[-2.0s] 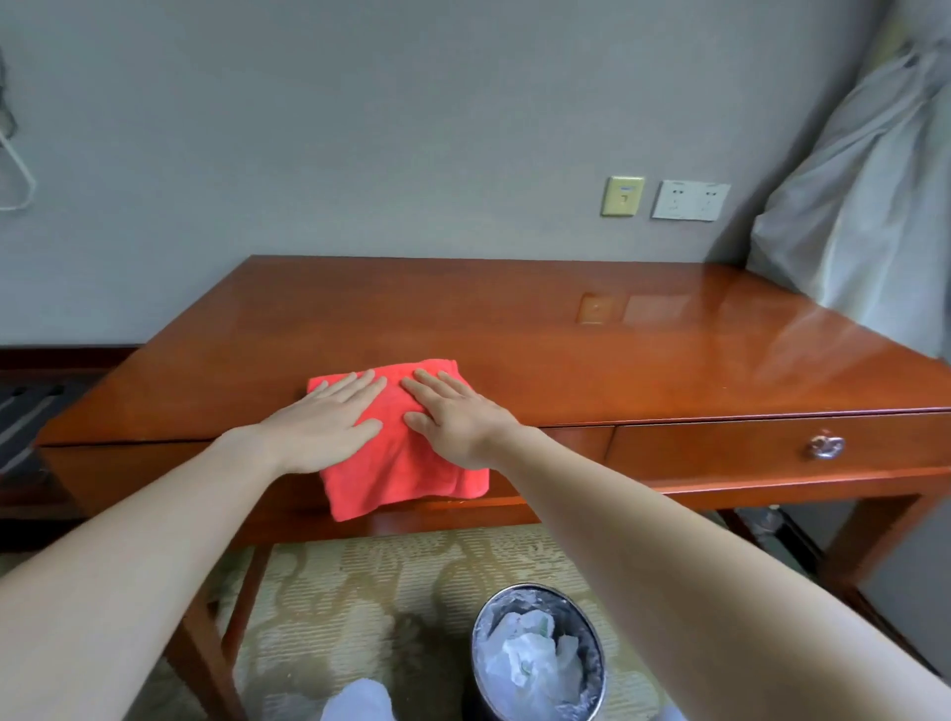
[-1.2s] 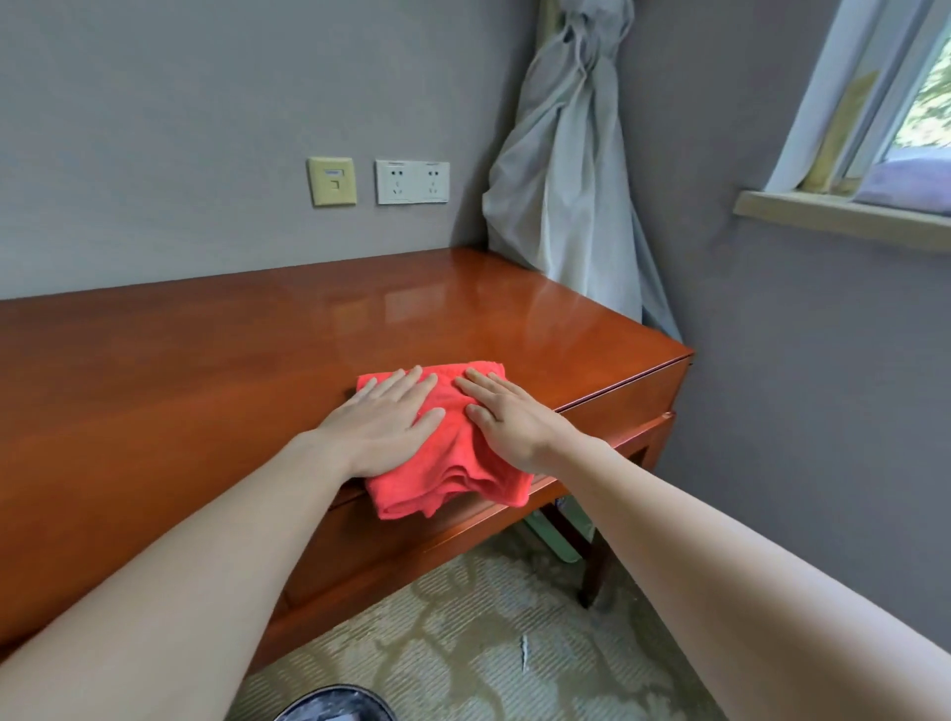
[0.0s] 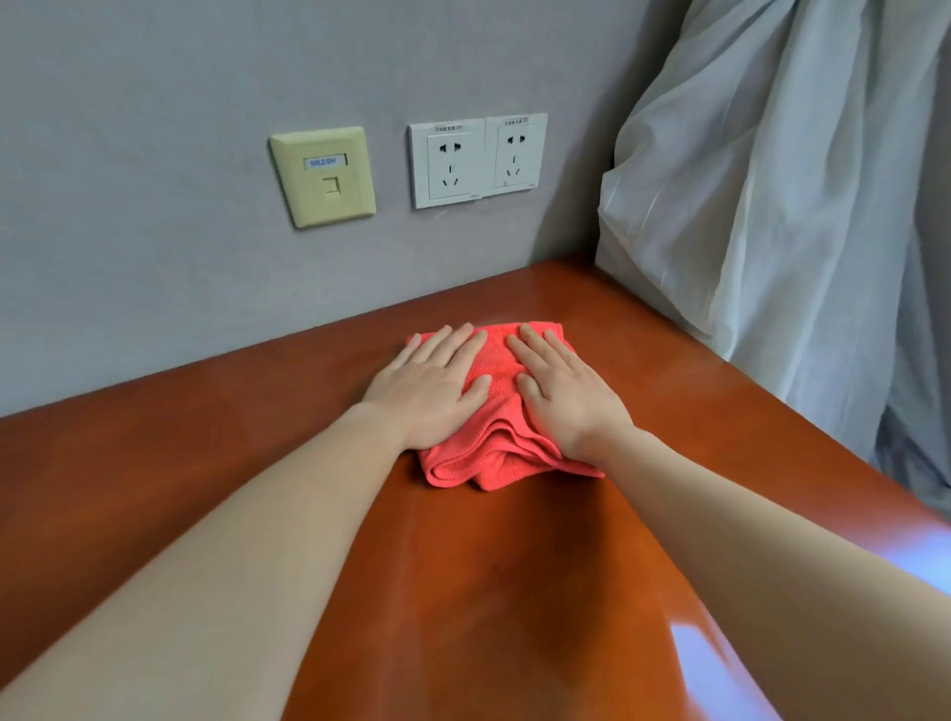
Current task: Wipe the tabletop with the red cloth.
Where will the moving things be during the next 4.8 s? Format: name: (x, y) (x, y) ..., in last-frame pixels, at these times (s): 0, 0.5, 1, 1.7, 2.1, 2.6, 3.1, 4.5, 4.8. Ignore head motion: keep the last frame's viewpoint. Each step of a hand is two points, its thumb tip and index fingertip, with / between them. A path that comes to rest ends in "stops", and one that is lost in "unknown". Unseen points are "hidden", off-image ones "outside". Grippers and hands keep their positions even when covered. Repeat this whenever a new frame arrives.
red cloth: (502, 400) (541, 305) (569, 315) (773, 499) (849, 633) outside outside (320, 434) (284, 560)
left hand: (487, 371)/(484, 326) (528, 283)/(520, 249) (557, 297)/(549, 263) (801, 507)/(770, 426) (897, 662)/(821, 518) outside/(627, 654) outside/(326, 603) (301, 442)/(272, 371) (260, 601)/(235, 487)
right hand: (518, 367)/(510, 329) (553, 279)/(546, 254) (587, 292)/(575, 266) (806, 478)/(766, 421) (897, 615)/(859, 532) outside/(704, 665) outside/(388, 607) (339, 404)/(319, 358) (313, 529)/(291, 468)

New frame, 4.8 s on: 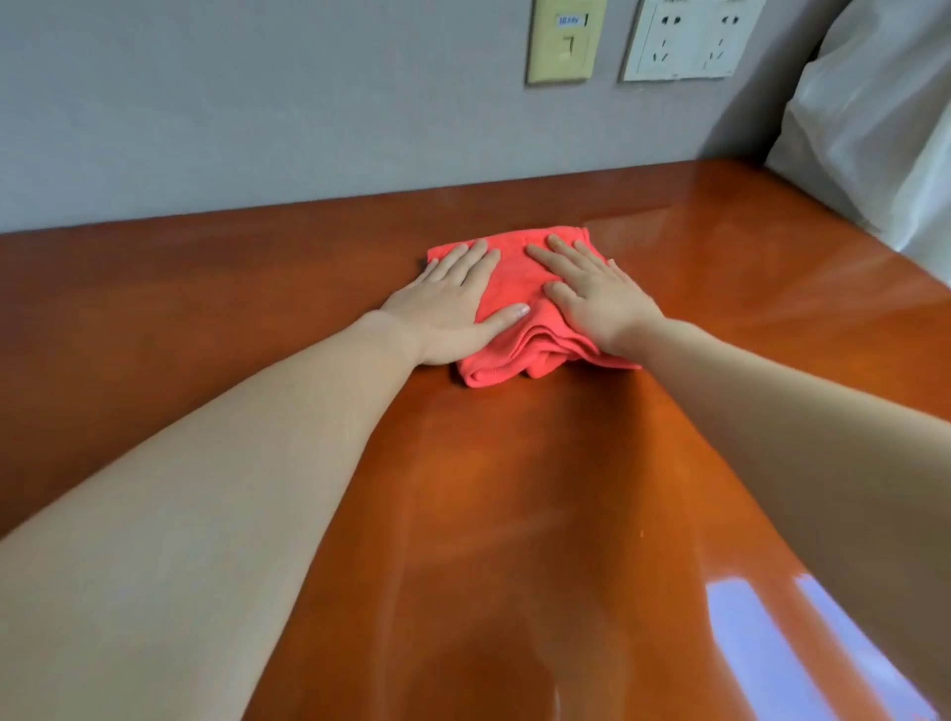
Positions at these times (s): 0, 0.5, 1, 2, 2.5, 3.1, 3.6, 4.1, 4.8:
red cloth: (520, 300) (475, 631) outside outside outside outside outside outside outside
left hand: (518, 306)/(492, 246) outside/(424, 542) outside outside outside outside outside outside outside
right hand: (546, 280)/(529, 243) (523, 607)/(484, 524) outside outside outside outside outside outside outside/(874, 709)

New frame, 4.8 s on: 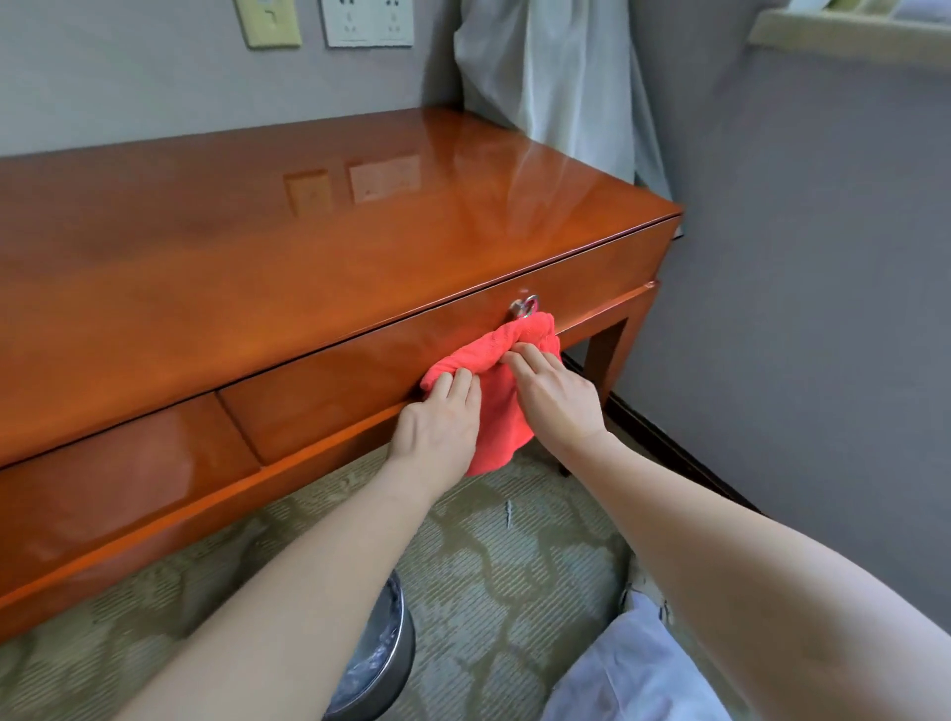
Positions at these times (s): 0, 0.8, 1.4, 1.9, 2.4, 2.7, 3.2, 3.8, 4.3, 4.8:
red cloth: (498, 389) (631, 315) (636, 297) (595, 299) (580, 304) (591, 317) (550, 355) (445, 384) (304, 455) outside
left hand: (461, 442)/(461, 392) (610, 337)/(610, 314) (610, 322)/(644, 280) (569, 343)/(597, 278) (560, 342)/(584, 276) (570, 361)/(591, 302) (527, 415)/(541, 348) (409, 438)/(433, 363) (234, 531)/(270, 444) outside
right hand: (524, 380)/(511, 366) (647, 314)/(635, 290) (626, 315)/(650, 262) (567, 318)/(607, 256) (557, 327)/(594, 255) (604, 342)/(603, 279) (555, 391)/(557, 324) (456, 409)/(459, 324) (332, 494)/(314, 396) (54, 648)/outside

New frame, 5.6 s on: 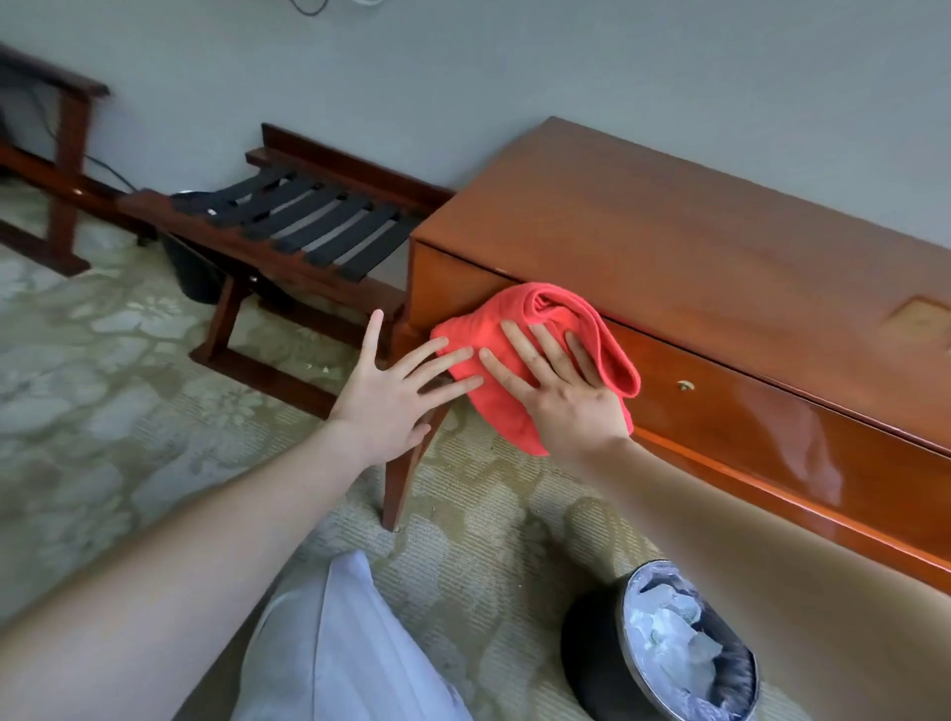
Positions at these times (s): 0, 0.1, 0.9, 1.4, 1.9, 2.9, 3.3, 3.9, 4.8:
red cloth: (535, 361) (508, 347) (471, 306) (660, 352) (915, 437) outside outside outside outside
left hand: (445, 424)/(485, 370) (425, 415)/(461, 360) (420, 398)/(436, 328) (587, 415)/(627, 340) (902, 426)/(897, 372) outside outside/(883, 357) outside outside
right hand: (521, 406)/(487, 340) (496, 392)/(461, 324) (470, 342)/(421, 300) (685, 372)/(641, 312) (927, 450)/(923, 368) outside outside outside outside

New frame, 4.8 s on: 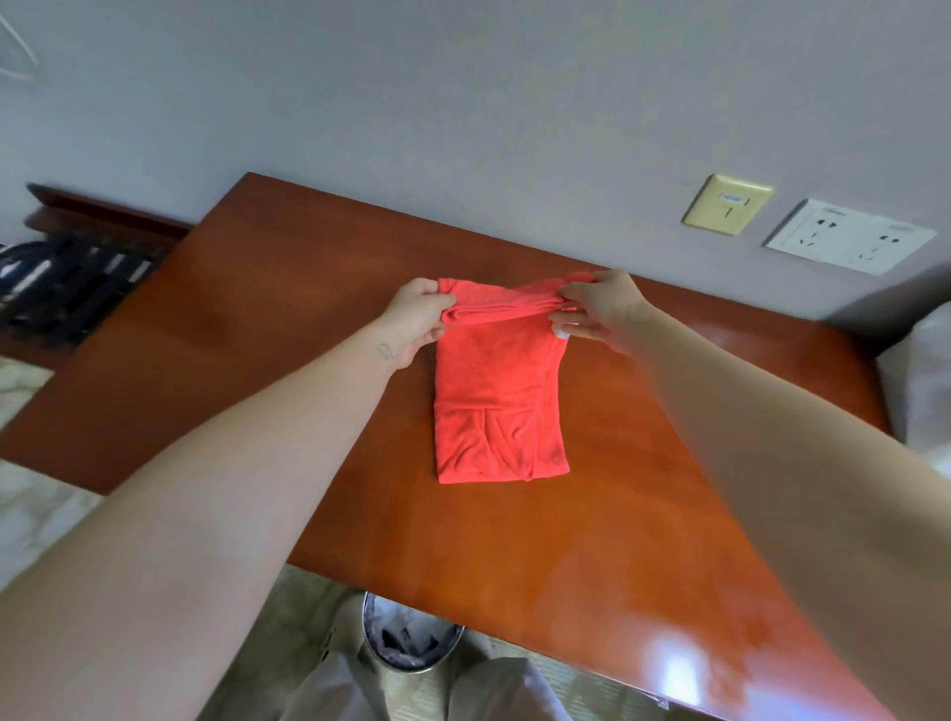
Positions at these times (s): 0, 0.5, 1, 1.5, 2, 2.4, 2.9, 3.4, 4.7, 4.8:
red cloth: (501, 379) (501, 413) (499, 418) (497, 421) (497, 422) (493, 420) (520, 442) (661, 557) (861, 674) (868, 681)
left hand: (453, 299)/(460, 294) (450, 436)/(445, 421) (450, 465)/(440, 463) (488, 425)/(474, 376) (461, 411)/(414, 372) (462, 429)/(439, 438) (485, 469)/(476, 457) (636, 593)/(620, 569) (851, 690)/(821, 594) (892, 697)/(875, 596)
right hand: (562, 295)/(558, 292) (553, 427)/(559, 417) (546, 468)/(563, 459) (499, 411)/(507, 374) (544, 419)/(570, 386) (514, 431)/(545, 433) (572, 472)/(571, 451) (741, 618)/(736, 581) outside outside

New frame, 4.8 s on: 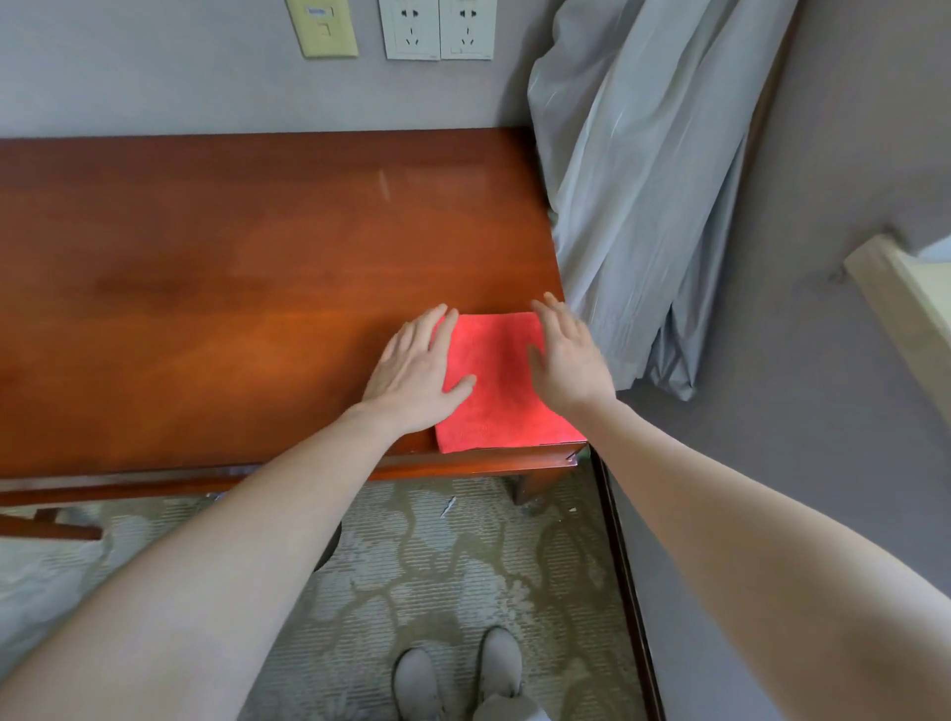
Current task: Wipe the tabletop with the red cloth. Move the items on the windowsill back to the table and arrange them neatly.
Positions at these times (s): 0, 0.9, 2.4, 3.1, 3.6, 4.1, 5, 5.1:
pale purple tissue pack: hidden outside outside (914, 298) (515, 152) (424, 94) (429, 109) (429, 106)
left hand: (478, 372)/(453, 301) (522, 410)/(502, 301) outside (820, 301)/(820, 263) (447, 157)/(463, 129) (378, 99)/(381, 84) (398, 121)/(398, 105) (402, 120)/(396, 102)
right hand: (534, 341)/(538, 300) (575, 384)/(589, 325) outside outside (576, 197)/(571, 193) (470, 106)/(476, 107) (458, 117)/(464, 119) (458, 114)/(464, 116)

